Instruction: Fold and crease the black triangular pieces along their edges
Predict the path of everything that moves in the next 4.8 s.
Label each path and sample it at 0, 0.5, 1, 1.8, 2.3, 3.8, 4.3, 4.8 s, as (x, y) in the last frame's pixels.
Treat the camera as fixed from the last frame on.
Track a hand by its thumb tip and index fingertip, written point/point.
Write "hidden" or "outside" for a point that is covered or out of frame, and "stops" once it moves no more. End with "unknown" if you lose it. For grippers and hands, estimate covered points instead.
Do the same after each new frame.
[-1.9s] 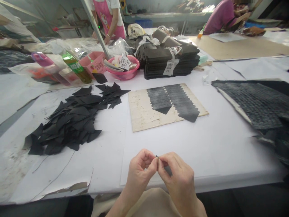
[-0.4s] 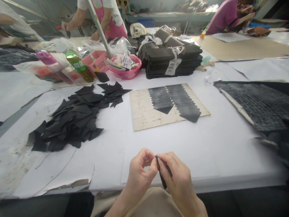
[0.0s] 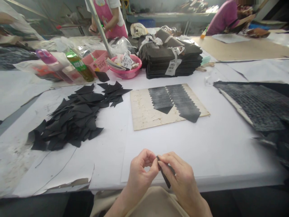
black triangular piece: (164, 173) (164, 169) (166, 181) (162, 169) (163, 172) (164, 177) (160, 170) (159, 171)
right hand: (163, 162)/(158, 162) (163, 162)/(160, 166) (164, 161)/(163, 167) (160, 162)/(158, 167) (161, 165)/(158, 167) (159, 159)/(160, 166) (160, 159)/(159, 166) (159, 158)/(158, 164)

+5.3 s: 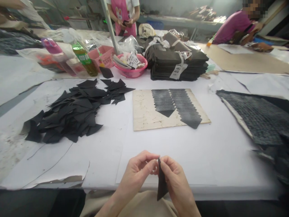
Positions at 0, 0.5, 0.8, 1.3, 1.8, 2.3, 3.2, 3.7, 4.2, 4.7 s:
black triangular piece: (161, 181) (159, 178) (157, 170) (154, 178) (153, 186) (154, 188) (157, 184) (158, 184) (158, 182) (157, 181)
left hand: (156, 160)/(160, 160) (157, 162)/(158, 164) (156, 159)/(156, 164) (156, 161)/(159, 166) (159, 166)/(160, 169) (161, 165)/(160, 173) (162, 171)/(160, 177) (163, 171)/(162, 180) (164, 168)/(162, 178) (163, 168)/(160, 177)
right hand: (161, 160)/(160, 168) (157, 161)/(155, 166) (162, 162)/(160, 164) (161, 163)/(161, 164) (162, 163)/(163, 168) (165, 165)/(163, 163) (170, 161)/(165, 164) (167, 163)/(169, 173) (170, 157)/(165, 163) (171, 159)/(164, 165)

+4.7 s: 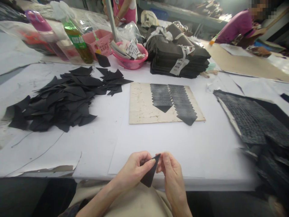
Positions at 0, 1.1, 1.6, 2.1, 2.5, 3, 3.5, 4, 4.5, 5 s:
black triangular piece: (150, 172) (149, 165) (139, 163) (133, 153) (133, 148) (134, 148) (134, 148) (133, 148) (133, 148) (134, 150)
left hand: (157, 160)/(153, 169) (150, 157)/(145, 165) (142, 156)/(137, 158) (127, 145)/(130, 140) (136, 162)/(141, 157) (136, 162)/(141, 157) (139, 163)/(144, 158) (135, 164)/(139, 157) stops
right hand: (165, 152)/(157, 158) (163, 149)/(162, 157) (154, 155)/(154, 160) (144, 162)/(147, 164) (150, 166)/(145, 157) (155, 167)/(146, 159) (153, 166)/(148, 159) (147, 159)/(142, 153) (149, 159)/(140, 152) (155, 169)/(149, 164)

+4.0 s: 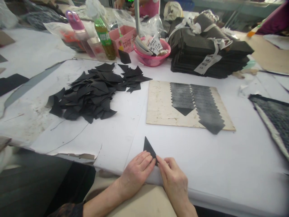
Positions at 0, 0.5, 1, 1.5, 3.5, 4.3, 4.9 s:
black triangular piece: (184, 111) (184, 111) (184, 111) (184, 111) (184, 111) (183, 110) (180, 106)
left hand: (150, 166)/(155, 161) (150, 165)/(154, 159) (150, 165)/(154, 159) (150, 165)/(153, 163) (130, 73)/(131, 79) (159, 123)/(163, 121) (159, 122)/(162, 122)
right hand: (163, 164)/(158, 157) (165, 165)/(156, 155) (172, 177)/(165, 169) (155, 158)/(158, 161) (171, 144)/(171, 150) (182, 109)/(182, 106) (182, 108)/(181, 107)

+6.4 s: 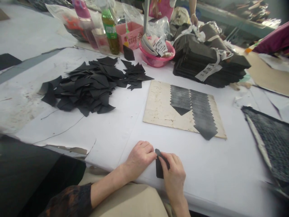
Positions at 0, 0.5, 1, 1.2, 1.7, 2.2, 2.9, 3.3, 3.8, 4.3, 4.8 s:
black triangular piece: (160, 163) (158, 164) (157, 163) (157, 163) (157, 163) (164, 165) (160, 157) (162, 157) (161, 157) stops
left hand: (156, 155)/(153, 157) (155, 155)/(158, 152) (154, 155)/(157, 153) (154, 155)/(157, 153) (154, 155)/(156, 153) (154, 155)/(158, 152) (156, 154)/(156, 158) (157, 156)/(156, 156) (157, 156)/(156, 155) (156, 156)/(156, 156) (157, 155)/(156, 158)
right hand: (162, 157)/(160, 155) (161, 159)/(159, 156) (162, 160)/(158, 156) (162, 160)/(158, 155) (161, 160)/(158, 155) (167, 160)/(166, 156) (187, 166)/(179, 160) (179, 175)/(179, 162) (178, 172)/(177, 161) (179, 171)/(178, 161) (175, 169)/(174, 159)

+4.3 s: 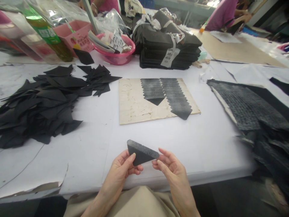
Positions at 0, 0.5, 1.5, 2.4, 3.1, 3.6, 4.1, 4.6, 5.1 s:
black triangular piece: (141, 154) (141, 153) (139, 153) (142, 158) (140, 159) (138, 161) stops
left hand: (137, 154)/(139, 154) (137, 153)/(139, 156) (136, 153)/(137, 156) (134, 160)/(134, 166) (132, 152)/(133, 154) (130, 154)/(134, 147) (130, 154)/(133, 151) (130, 154)/(133, 151) (131, 155)/(134, 148)
right hand: (161, 159)/(160, 150) (157, 159)/(158, 149) (155, 158)/(157, 148) (146, 153)/(143, 151) (142, 153)/(141, 153) (142, 154)/(138, 152) (142, 155)/(137, 151) (142, 156)/(137, 151) (141, 156)/(137, 151)

